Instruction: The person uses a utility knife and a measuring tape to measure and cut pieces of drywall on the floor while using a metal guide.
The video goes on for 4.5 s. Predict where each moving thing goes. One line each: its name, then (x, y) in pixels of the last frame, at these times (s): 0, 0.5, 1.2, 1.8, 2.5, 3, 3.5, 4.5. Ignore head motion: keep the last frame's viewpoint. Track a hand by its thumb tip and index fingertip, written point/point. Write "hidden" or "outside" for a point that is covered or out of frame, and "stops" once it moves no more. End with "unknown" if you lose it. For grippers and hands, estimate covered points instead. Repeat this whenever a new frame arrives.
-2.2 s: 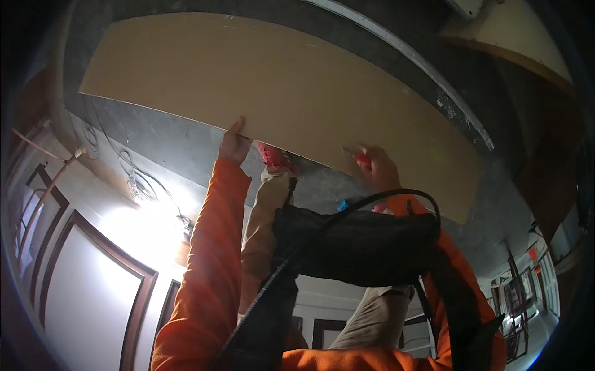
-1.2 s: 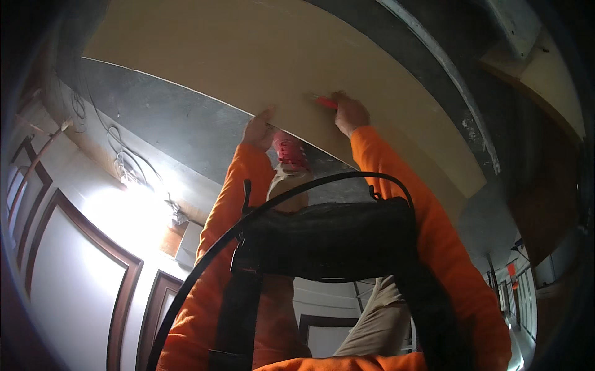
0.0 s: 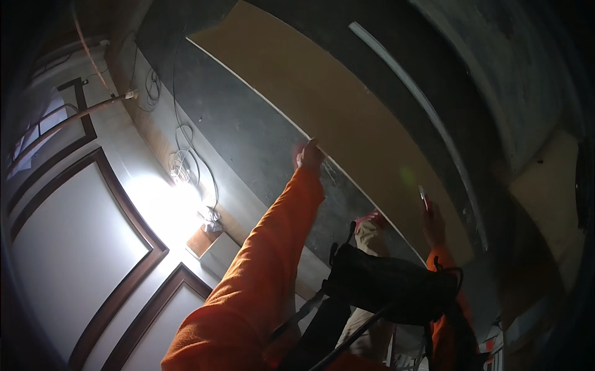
red utility knife: (426, 201) (316, 52) hidden hidden hidden (359, 125) (298, 75) (353, 120)
drywall strip with white face and brown back: (325, 134) (284, 93) (287, 61) (287, 71) (290, 94) (316, 115) (292, 107) (334, 142)
brown drywall strip: (358, 116) (307, 62) (337, 101) stops
left hand: (314, 137)/(320, 139) (293, 118)/(296, 115) (318, 120)/(322, 120) (318, 123)/(322, 128) (290, 104)/(293, 105) (302, 113)/(306, 116) (301, 127)/(303, 128) (321, 141)/(324, 141)
right hand: (425, 210)/(428, 202) (316, 57)/(309, 48) (226, 23)/(224, 19) (235, 31)/(233, 26) (323, 97)/(323, 94) (355, 129)/(351, 116) (299, 80)/(294, 75) (352, 127)/(353, 119)

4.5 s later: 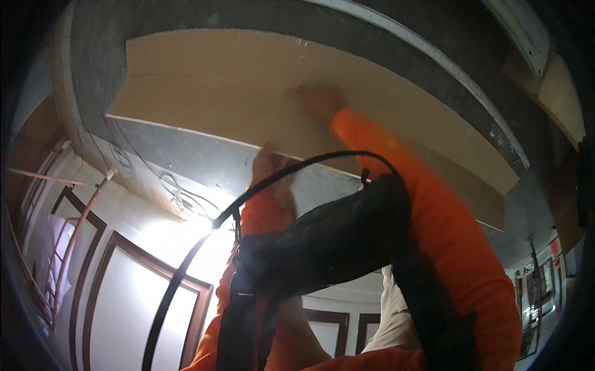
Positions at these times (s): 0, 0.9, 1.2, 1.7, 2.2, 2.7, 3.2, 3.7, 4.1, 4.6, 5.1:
red utility knife: (301, 91) hidden hidden (453, 153) (438, 148) (502, 182) (495, 191) (498, 188) (494, 184) (479, 174) (455, 160)
drywall strip with white face and brown back: (288, 132) (322, 132) (343, 142) (393, 155) (411, 172) (417, 173) (414, 175) (419, 169) (425, 170) (424, 171) (400, 162)
left hand: (271, 142)/(277, 136) (312, 151)/(312, 148) (310, 143)/(309, 140) (325, 152)/(329, 148) (353, 165)/(359, 167) (328, 159)/(330, 155) (339, 150)/(337, 147) (354, 153)/(350, 150) (362, 157)/(357, 153) (370, 164)/(365, 159) (345, 161)/(345, 159)
right hand: (304, 100)/(302, 89) (340, 105)/(330, 95) (405, 133)/(398, 121) (450, 160)/(444, 145) (440, 152)/(432, 144) (499, 184)/(501, 177) (496, 190)/(495, 187) (499, 189)/(498, 186) (499, 186)/(496, 182) (488, 177)/(485, 171) (466, 165)/(461, 159)

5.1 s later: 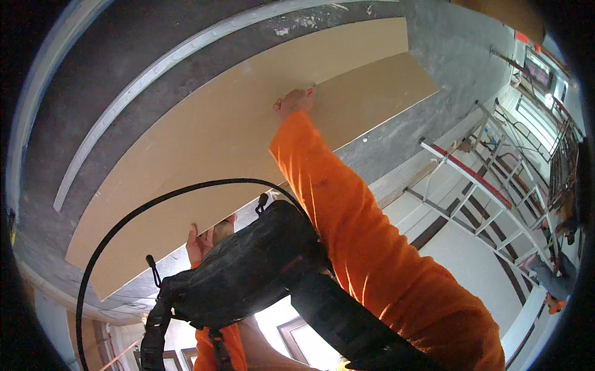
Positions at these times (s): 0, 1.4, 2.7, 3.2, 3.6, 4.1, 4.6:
red utility knife: (294, 98) (279, 110) (268, 208) (284, 204) (283, 161) (298, 172) (340, 187)
drywall strip with white face and brown back: (246, 162) (229, 176) (233, 198) (212, 212) (214, 187) (152, 201) (152, 201)
left hand: (192, 226)/(198, 218) (196, 227)/(199, 219) (207, 245)/(209, 237) (211, 237)/(216, 233) (202, 197)/(212, 197) (219, 236)/(220, 227) (283, 267)/(284, 257)
right hand: (313, 88)/(300, 90) (293, 102)/(287, 104) (275, 224)/(271, 202) (289, 203)/(285, 194) (291, 162)/(289, 152) (301, 177)/(306, 170) (331, 190)/(333, 187)

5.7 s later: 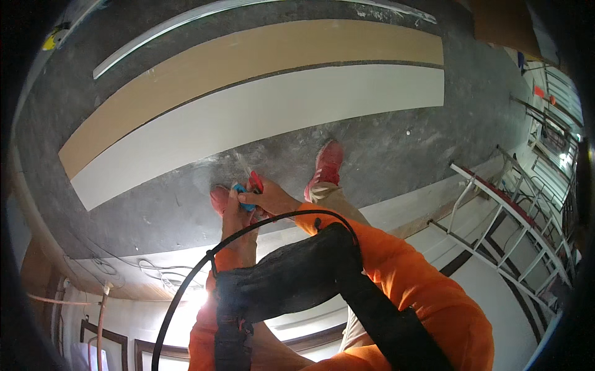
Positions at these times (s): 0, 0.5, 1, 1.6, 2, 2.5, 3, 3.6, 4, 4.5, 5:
red utility knife: (254, 180) (245, 132) (319, 87) (284, 110) (304, 83) (285, 97) (284, 89) (310, 73) (314, 76) (333, 65) (353, 63)
blue tape measure: (244, 196) (248, 142) (314, 110) (290, 124) (304, 111) (296, 113) (295, 108) (321, 83) (330, 80) (342, 77) (359, 76)
left hand: (231, 187)/(243, 179) (241, 137)/(241, 135) (118, 134)/(122, 130) (139, 155)/(143, 150) (122, 156)/(127, 156) (137, 145)/(139, 144) (133, 138)/(139, 143) (142, 178)/(132, 181) (145, 169)/(131, 172) (158, 116)/(157, 111) (269, 83)/(266, 81)
right hand: (242, 194)/(249, 190) (248, 157)/(247, 129) (322, 104)/(319, 87) (285, 119)/(289, 111) (303, 95)/(306, 88) (288, 103)/(292, 96) (286, 98)/(291, 89) (306, 79)/(312, 73) (310, 78)/(315, 69) (332, 68)/(335, 63) (358, 69)/(360, 61)

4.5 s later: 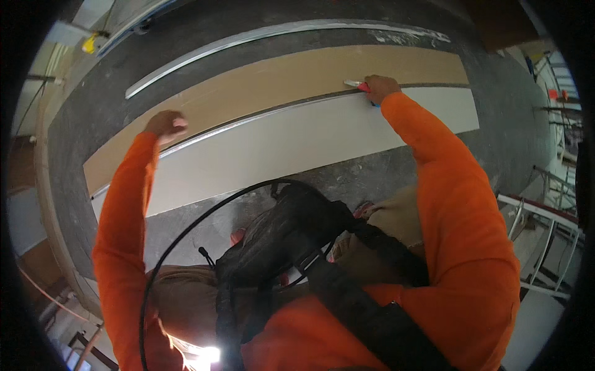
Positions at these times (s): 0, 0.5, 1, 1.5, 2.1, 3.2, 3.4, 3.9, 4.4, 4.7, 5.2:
red utility knife: (363, 87) (382, 86) (374, 88) (371, 88) (358, 113) (357, 120) (363, 122) (367, 106) (375, 101) (369, 130) (372, 132)
blue tape measure: (374, 100) (391, 95) (381, 97) (371, 97) (366, 98) (366, 98) (366, 98) (364, 99) (371, 105) (360, 137) (343, 151)
left hand: (174, 133)/(173, 129) (295, 107)/(292, 106) (296, 102)/(292, 102) (335, 99)/(329, 95) (331, 95)/(326, 91) (334, 96)/(325, 92) (338, 97)/(329, 92) (332, 97)/(325, 94) (264, 121)/(263, 118) (195, 167)/(197, 167) (202, 189)/(204, 186)
right hand: (362, 90)/(364, 85) (389, 91)/(389, 84) (375, 93)/(376, 83) (371, 95)/(373, 83) (354, 120)/(360, 114) (349, 118)/(354, 120) (353, 123)/(358, 122) (358, 113)/(366, 105) (370, 114)/(374, 95) (363, 142)/(368, 125) (361, 147)/(363, 137)

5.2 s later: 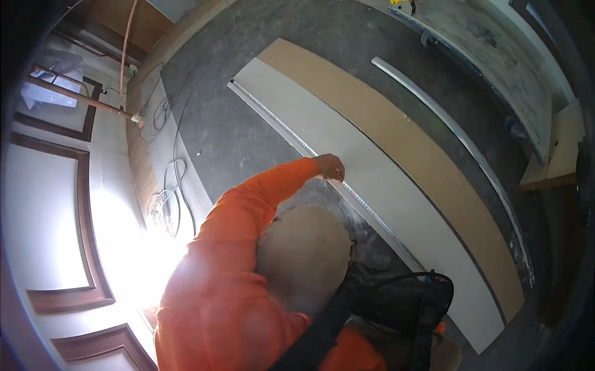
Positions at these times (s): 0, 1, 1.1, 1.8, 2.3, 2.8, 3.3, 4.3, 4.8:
red utility knife: (449, 283) (446, 288) (452, 285) (450, 309) (426, 290) (438, 291) (426, 302) (425, 289) (426, 287)
blue tape measure: (431, 275) (439, 285) (446, 283) (454, 305) (436, 286) (433, 284) (442, 292) stops
left hand: (339, 181)/(340, 180) (348, 181)/(353, 178) (360, 177)/(366, 174) (428, 268)/(428, 262) (429, 269)/(428, 262) (432, 273)/(433, 267) (440, 279)/(441, 274) stops
right hand: (433, 283)/(439, 279) (436, 288)/(447, 285) (441, 285)/(453, 283) (447, 306)/(461, 305) (423, 291)/(431, 285) (430, 288)/(443, 289) (428, 299)/(432, 298) (424, 289)/(425, 291) (424, 288)/(425, 290)

